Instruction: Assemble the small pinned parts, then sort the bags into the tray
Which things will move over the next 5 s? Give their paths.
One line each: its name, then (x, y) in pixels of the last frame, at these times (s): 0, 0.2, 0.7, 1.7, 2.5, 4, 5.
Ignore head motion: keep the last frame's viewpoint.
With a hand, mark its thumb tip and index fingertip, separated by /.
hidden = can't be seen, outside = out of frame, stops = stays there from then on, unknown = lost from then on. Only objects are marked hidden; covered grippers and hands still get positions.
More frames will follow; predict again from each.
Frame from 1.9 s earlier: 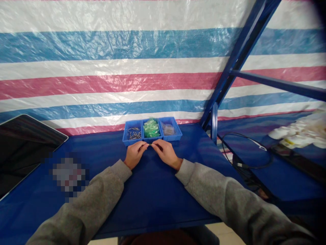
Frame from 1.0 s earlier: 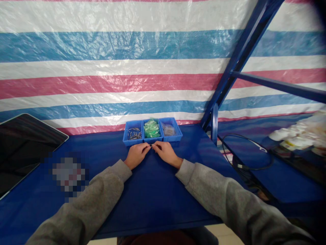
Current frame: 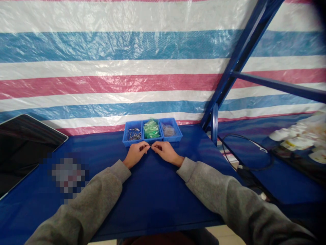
left hand: (150, 147)/(150, 149) (149, 146)/(150, 148) (149, 146)/(150, 148) (146, 147)/(146, 149) (148, 146)/(148, 143) (135, 137)/(134, 136) (148, 147)/(150, 146)

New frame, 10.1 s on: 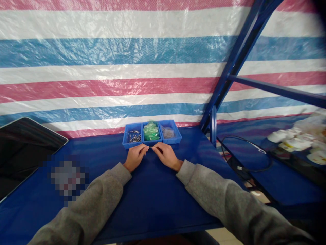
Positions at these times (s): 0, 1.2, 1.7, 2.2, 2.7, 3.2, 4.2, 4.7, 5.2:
left hand: (148, 148)/(147, 154) (149, 148)/(147, 155) (149, 148)/(147, 156) (148, 148)/(148, 151) (148, 148)/(150, 150) (149, 148)/(150, 148) (148, 147)/(148, 150) (147, 148)/(148, 147) (144, 146)/(145, 146)

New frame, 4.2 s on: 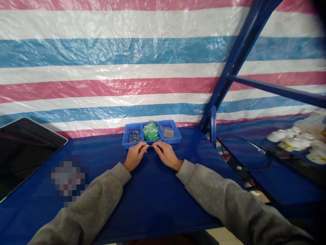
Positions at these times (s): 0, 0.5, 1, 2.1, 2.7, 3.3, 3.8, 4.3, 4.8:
left hand: (147, 147)/(148, 150) (147, 148)/(147, 147) (144, 146)/(145, 146) (145, 147)/(146, 144) (145, 147)/(150, 142) (148, 148)/(148, 144) (147, 148)/(147, 151) (147, 149)/(148, 149) (147, 148)/(148, 146)

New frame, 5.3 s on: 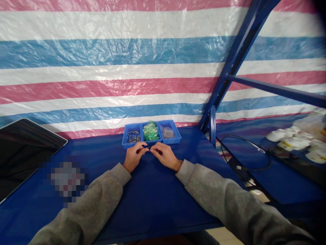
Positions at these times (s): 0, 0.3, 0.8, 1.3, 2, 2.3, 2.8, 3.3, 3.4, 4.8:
left hand: (148, 150)/(147, 146) (148, 149)/(147, 146) (147, 148)/(148, 148) (148, 149)/(148, 149) (148, 150)/(148, 150) (147, 148)/(149, 147) (146, 146)/(146, 146) (146, 147)/(146, 146) (145, 146)/(147, 145) (148, 148)/(146, 153)

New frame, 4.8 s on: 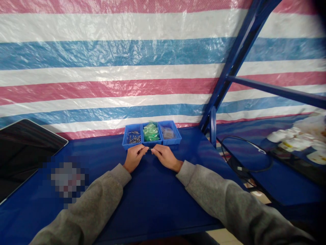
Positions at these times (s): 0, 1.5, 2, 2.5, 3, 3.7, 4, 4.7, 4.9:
left hand: (148, 149)/(146, 154) (148, 150)/(147, 147) (148, 149)/(148, 147) (145, 148)/(146, 146) (147, 149)/(148, 146) (148, 150)/(148, 145) (147, 149)/(147, 148) (147, 148)/(150, 145) (148, 149)/(149, 146)
right hand: (152, 150)/(153, 156) (152, 151)/(151, 151) (155, 148)/(152, 149) (152, 151)/(152, 154) (155, 148)/(153, 151) stops

